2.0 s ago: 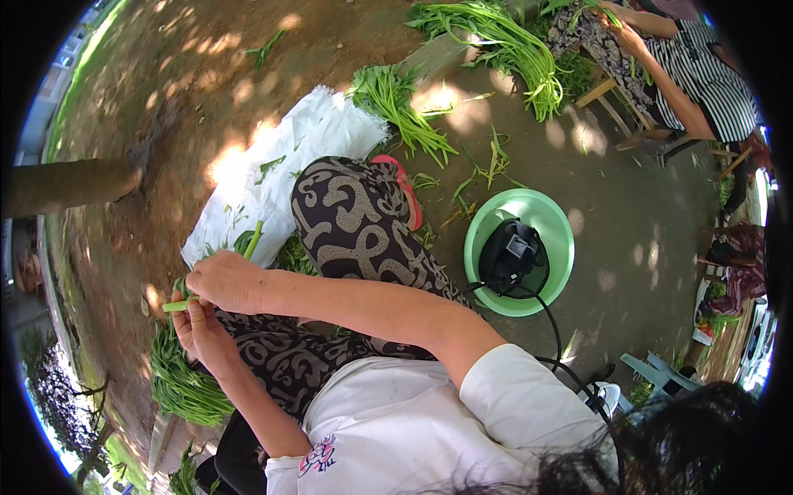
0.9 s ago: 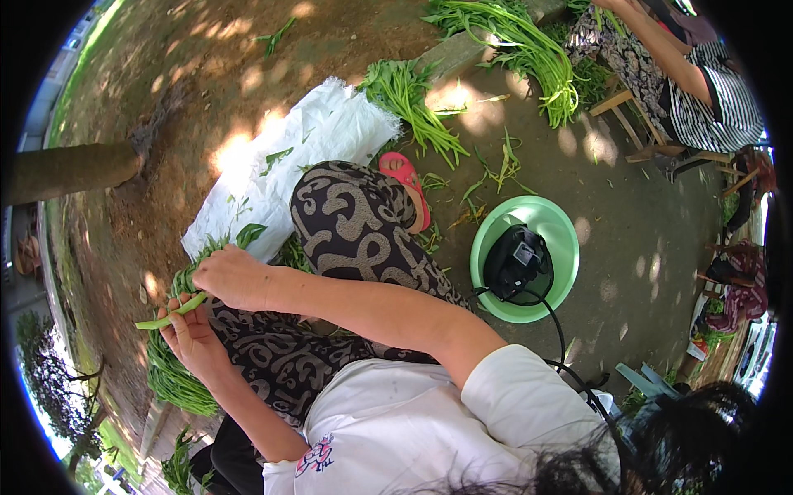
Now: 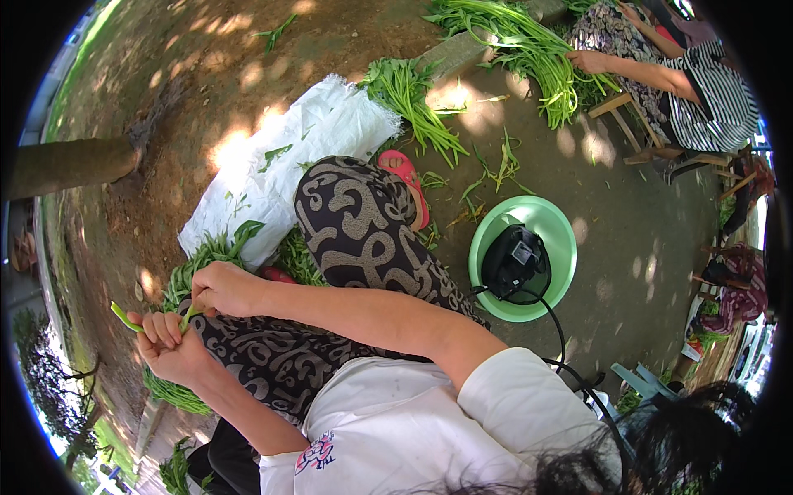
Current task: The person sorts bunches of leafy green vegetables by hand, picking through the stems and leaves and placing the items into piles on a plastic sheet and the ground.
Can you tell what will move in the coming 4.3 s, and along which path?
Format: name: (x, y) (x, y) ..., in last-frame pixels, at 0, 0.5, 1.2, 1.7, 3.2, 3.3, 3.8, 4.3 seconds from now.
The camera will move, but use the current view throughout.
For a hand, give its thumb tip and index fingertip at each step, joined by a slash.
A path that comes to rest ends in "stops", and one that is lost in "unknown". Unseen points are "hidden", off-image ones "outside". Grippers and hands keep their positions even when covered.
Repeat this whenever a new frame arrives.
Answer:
single green stem: (154, 329) (183, 306) (167, 313) (162, 328) (217, 293) (218, 292) (222, 281) (242, 237)
bunch of leafy greens: (409, 101) (409, 101) (409, 101) (409, 101) (401, 92) (401, 93) (402, 69) (207, 137)
left hand: (138, 331)/(132, 313) (165, 312)/(162, 286) (143, 318)/(144, 303) (138, 335)/(139, 315) (203, 290)/(205, 281) (203, 289)/(205, 280) (197, 272)/(193, 259) (221, 229)/(239, 210)
right hand: (201, 296)/(199, 299) (220, 264)/(219, 253) (203, 288)/(205, 285) (204, 240)/(207, 241) (409, 122)/(422, 113) (407, 123)/(418, 114) (401, 78)/(404, 81) (254, 155)/(263, 139)

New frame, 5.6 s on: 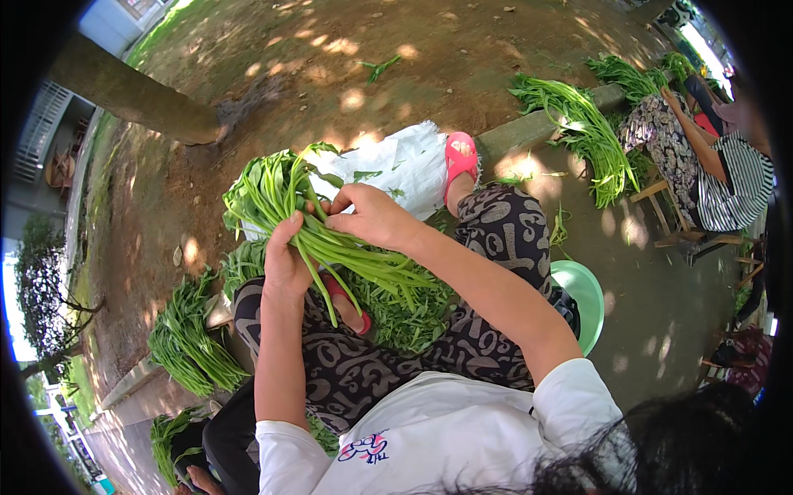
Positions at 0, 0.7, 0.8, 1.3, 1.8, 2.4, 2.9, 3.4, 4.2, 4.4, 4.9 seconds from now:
single green stem: (312, 204) (335, 198) (326, 210) (317, 224) (312, 225) (307, 228) (315, 230) (319, 223) (324, 225) stops
bunch of leafy greens: (304, 223) (281, 237) (283, 235) (278, 239) (274, 243) (263, 244) (270, 245) (276, 237) (278, 227) stops
left hand: (296, 214)/(313, 207) (286, 222)/(287, 219) (303, 223)/(301, 214) (294, 223)/(287, 209) (287, 227)/(282, 216) (280, 231)/(272, 224) (295, 229)/(286, 219) (317, 227)/(305, 213) (331, 233)/(324, 227) (328, 237)/(321, 228) (325, 233)/(318, 224)
right hand: (330, 224)/(336, 213) (349, 212)/(347, 208) (342, 223)/(339, 214) (345, 227)/(347, 221) (345, 222)/(348, 217) (362, 188)/(361, 197) (351, 222)/(348, 214) (343, 229)/(347, 224) (338, 228)/(340, 222) (337, 228)/(336, 224) (333, 236)/(333, 227)

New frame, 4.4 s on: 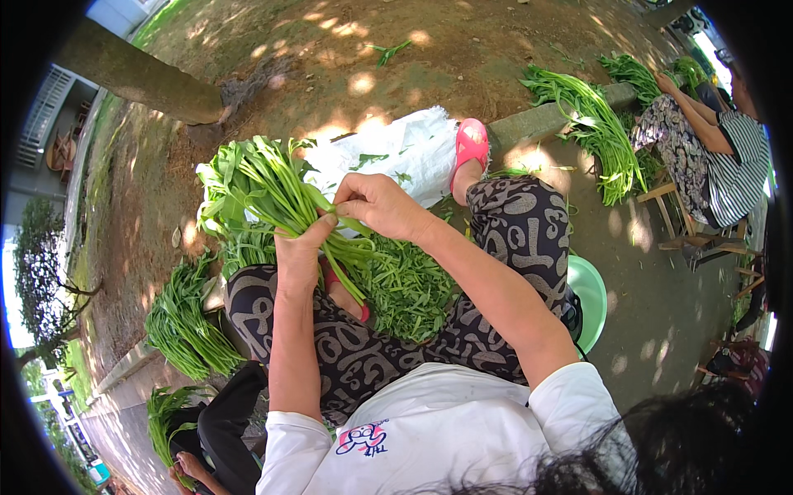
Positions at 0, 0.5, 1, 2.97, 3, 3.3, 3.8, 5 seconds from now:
bunch of leafy greens: (280, 203) (279, 206) (286, 207) (278, 207) (278, 207) (274, 207) (278, 207) (255, 215)
left hand: (331, 218)/(323, 208) (328, 214)/(320, 204) (325, 218)/(314, 202) (323, 215)/(317, 205) (323, 215)/(317, 205) (316, 211)/(308, 202) (327, 215)/(318, 205) (306, 210)/(290, 201)
right hand: (341, 209)/(340, 205) (337, 217)/(337, 208) (334, 223)/(339, 215) (340, 212)/(340, 208) (340, 211)/(339, 208) (343, 197)/(341, 201) (344, 198)/(343, 201) (361, 181)/(360, 184)

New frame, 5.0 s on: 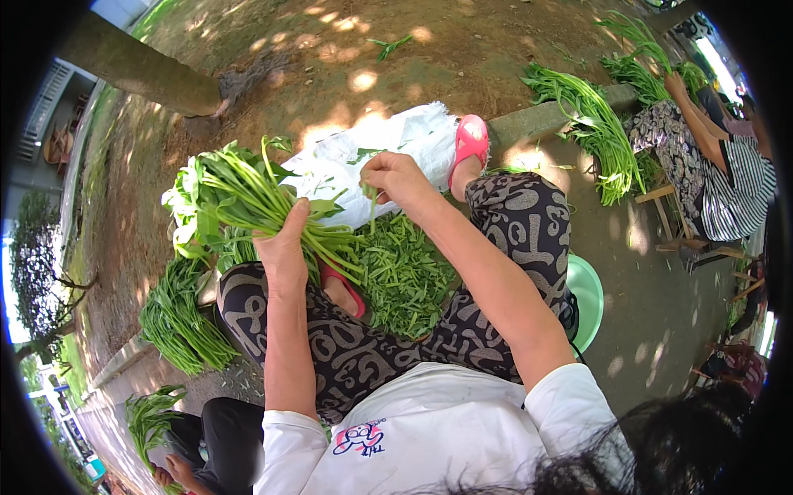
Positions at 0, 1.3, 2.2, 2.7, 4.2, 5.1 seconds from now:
bunch of leafy greens: (253, 208) (268, 193) (285, 206) (293, 209) (316, 207) (318, 204)
left hand: (305, 203)/(288, 194) (328, 193)/(316, 185) (309, 197)/(307, 191) (316, 194)/(312, 189) (328, 199)/(324, 184) (328, 198)/(326, 181)
right hand: (361, 175)/(359, 178) (336, 188)/(335, 194) (362, 196)/(365, 190) (330, 251)/(334, 208) (342, 204)/(352, 211) (334, 206)/(347, 197)

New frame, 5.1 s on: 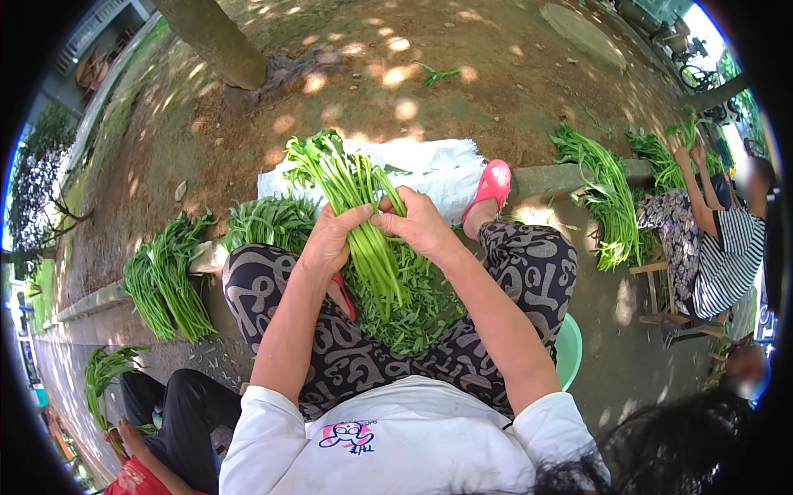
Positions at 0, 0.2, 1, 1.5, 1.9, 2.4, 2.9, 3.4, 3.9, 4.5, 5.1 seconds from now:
bunch of leafy greens: (357, 210) (352, 212) (355, 211) (337, 221) (361, 216) (352, 214) (356, 217) (355, 220) (349, 216) (355, 215) (360, 216)
left hand: (370, 207)/(370, 191) (364, 206)/(366, 196) (377, 211)/(377, 196) (349, 197)/(346, 191) (370, 203)/(379, 199) (363, 203)/(369, 198) (364, 198)/(373, 204) (368, 208)/(371, 203) (368, 206)/(369, 202) (346, 186)/(377, 195) (376, 216)/(378, 203)
right hand: (373, 216)/(384, 211) (386, 205)/(387, 204) (378, 220)/(382, 203) (467, 152)/(467, 150) (377, 218)/(381, 202) (409, 188)/(406, 181) (377, 207)/(382, 199) (388, 201)/(386, 198) (397, 190)/(400, 181) (402, 186)/(402, 179) (398, 189)/(393, 187)

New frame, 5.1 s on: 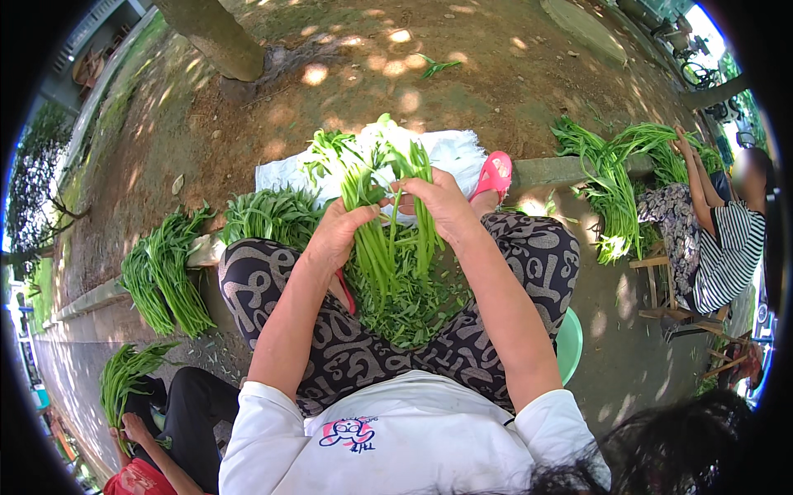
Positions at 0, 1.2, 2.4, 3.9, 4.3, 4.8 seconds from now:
bunch of leafy greens: (362, 208) (369, 197) (369, 194) (367, 195) (330, 194) (360, 205)
left hand: (378, 207)/(381, 195) (350, 174)/(382, 176) (381, 211)/(375, 202) (370, 188)/(376, 181) (346, 183)/(348, 183) (374, 198)/(377, 193)
right hand: (401, 180)/(396, 178) (374, 215)/(379, 189) (401, 197)/(394, 176) (385, 202)/(386, 183) (426, 164)/(424, 157) (402, 181)/(405, 166)

